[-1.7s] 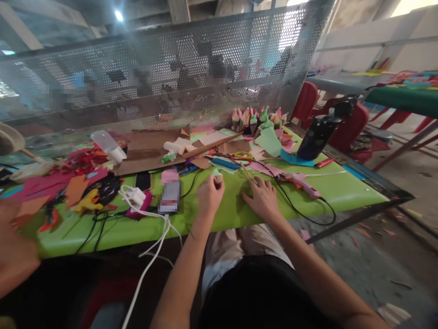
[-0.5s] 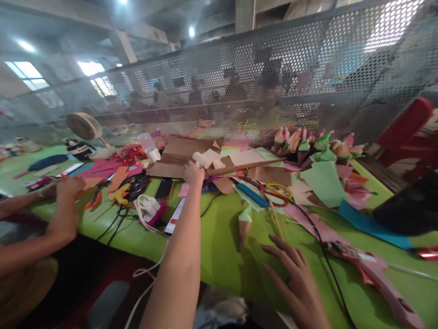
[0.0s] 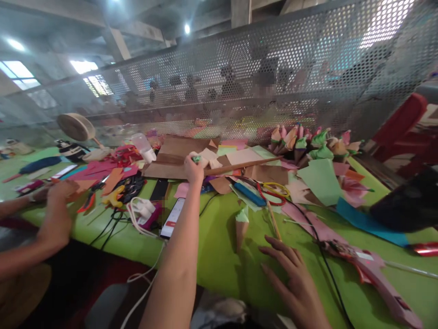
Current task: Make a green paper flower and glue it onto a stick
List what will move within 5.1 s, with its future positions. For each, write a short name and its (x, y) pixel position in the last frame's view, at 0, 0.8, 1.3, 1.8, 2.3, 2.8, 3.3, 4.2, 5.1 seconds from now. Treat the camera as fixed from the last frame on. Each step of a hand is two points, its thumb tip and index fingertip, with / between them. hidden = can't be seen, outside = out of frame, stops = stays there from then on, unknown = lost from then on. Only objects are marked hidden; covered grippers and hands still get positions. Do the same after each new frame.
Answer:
shiny green ribbon bundle: (196, 159) (234, 211) (240, 219) (245, 223) (253, 223) (260, 221) (255, 219) (260, 229) (254, 233)
left hand: (198, 162)/(195, 158) (247, 205)/(244, 198) (258, 217)/(254, 212) (257, 213)/(256, 214) (254, 213)/(254, 219) (256, 210)/(255, 206) (255, 211)/(251, 208) (258, 214)/(253, 209) (258, 214)/(253, 211)
right hand: (264, 265)/(259, 251) (244, 209)/(249, 201) (248, 213)/(255, 215) (250, 213)/(258, 204) (253, 213)/(255, 210) (256, 211)/(259, 216) (253, 214)/(259, 208) (256, 215)/(260, 214) (256, 216)/(261, 210)

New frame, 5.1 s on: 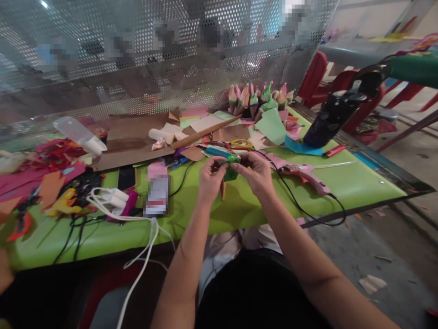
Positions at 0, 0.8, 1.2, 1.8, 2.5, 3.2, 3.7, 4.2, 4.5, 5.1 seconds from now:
shiny green ribbon bundle: (231, 167) (233, 170) (231, 173) (225, 178) (225, 180) (224, 180) (213, 170) (194, 168) (182, 167) (182, 167)
thin green ribbon strand: hidden hidden hidden hidden hidden (232, 162) (227, 156) (216, 149) (223, 149) (229, 160)
left hand: (230, 163)/(227, 163) (237, 166)/(230, 165) (232, 166)/(228, 166) (227, 166)/(224, 167) (228, 165)/(223, 167) (228, 164)/(221, 166) (213, 158)/(209, 162) (182, 153)/(175, 144) (209, 149)/(209, 141) (231, 164)/(233, 161)
right hand: (230, 164)/(232, 160) (230, 161)/(233, 162) (230, 165)/(232, 160) (228, 170)/(227, 163) (227, 168)/(229, 160) (232, 163)/(232, 162) (236, 161)/(237, 162) (239, 156)/(234, 156) (237, 157)/(234, 154) (231, 162)/(235, 161)

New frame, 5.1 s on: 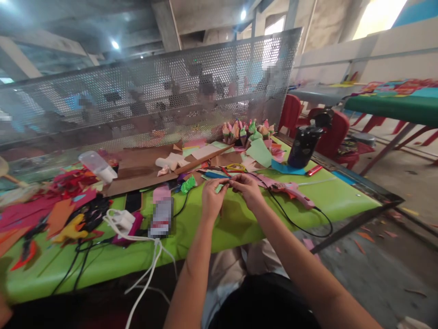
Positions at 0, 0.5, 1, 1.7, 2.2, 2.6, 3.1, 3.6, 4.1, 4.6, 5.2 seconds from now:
left hand: (228, 184)/(229, 181) (226, 182)/(225, 182) (231, 185)/(226, 185) (218, 176)/(218, 188) (217, 178)/(217, 178) (217, 178)/(213, 184) (210, 173)/(211, 187) (215, 177)/(214, 181) (215, 176)/(212, 183) (210, 175)/(210, 186) (216, 177)/(214, 183)

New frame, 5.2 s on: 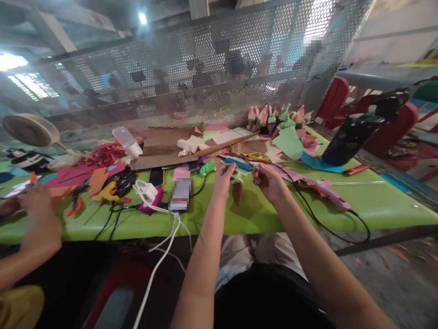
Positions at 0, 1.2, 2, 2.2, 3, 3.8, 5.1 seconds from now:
shiny green ribbon bundle: (207, 167) (207, 167) (207, 167) (207, 167) (239, 168) (244, 175) (211, 169)
left hand: (238, 162)/(235, 169) (191, 167)/(190, 165) (191, 167)/(189, 161) (198, 163)/(198, 159) (236, 171)/(234, 170) (244, 177)/(233, 179) (206, 166)/(209, 164)
right hand: (256, 165)/(257, 172) (258, 166)/(258, 172) (255, 167)/(255, 174) (255, 167)/(256, 175) (247, 170)/(250, 163) (251, 171)/(252, 173) (251, 168)/(247, 166)

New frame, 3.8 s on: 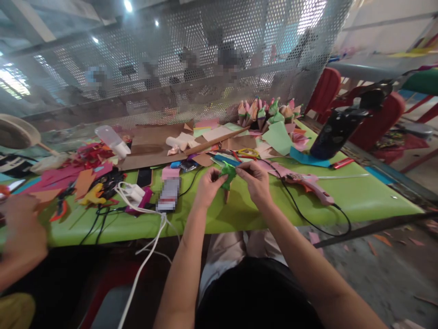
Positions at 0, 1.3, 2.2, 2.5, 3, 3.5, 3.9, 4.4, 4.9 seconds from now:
shiny green ribbon bundle: (228, 175) (200, 168) stops
small black packet: (190, 165) hidden (183, 155) (191, 155) (186, 147) (187, 149) (179, 150) (185, 152) (187, 152)
small blue packet: (176, 165) (176, 165) (176, 165) (176, 165) (176, 165) (186, 154) (175, 151) (184, 155) (193, 165)
left hand: (229, 176)/(219, 179) (195, 164)/(198, 162) (181, 157)/(183, 151) (188, 155)/(187, 149) (178, 147)/(178, 147) (179, 149)/(178, 150) (169, 150)/(170, 154) (174, 148)/(176, 152) (191, 149)/(184, 150)
right hand: (236, 170)/(237, 172) (237, 166)/(234, 164) (234, 168)/(231, 169) (221, 172)/(221, 172) (218, 169)/(216, 171) (202, 166)/(200, 161) (196, 165)/(194, 159) (202, 168)/(202, 164) (198, 167)/(198, 165)

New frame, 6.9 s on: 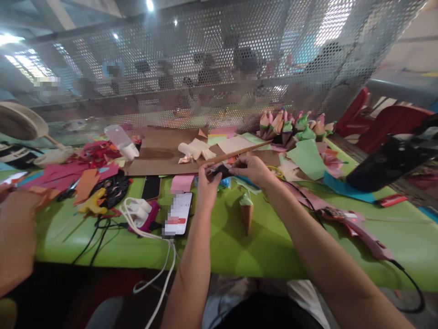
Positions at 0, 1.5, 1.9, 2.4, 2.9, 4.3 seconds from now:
left hand: (223, 173)/(214, 165) (232, 174)/(226, 160) (231, 174)/(223, 160) (231, 176)/(224, 162) (229, 172)/(221, 177) (220, 173)/(222, 177)

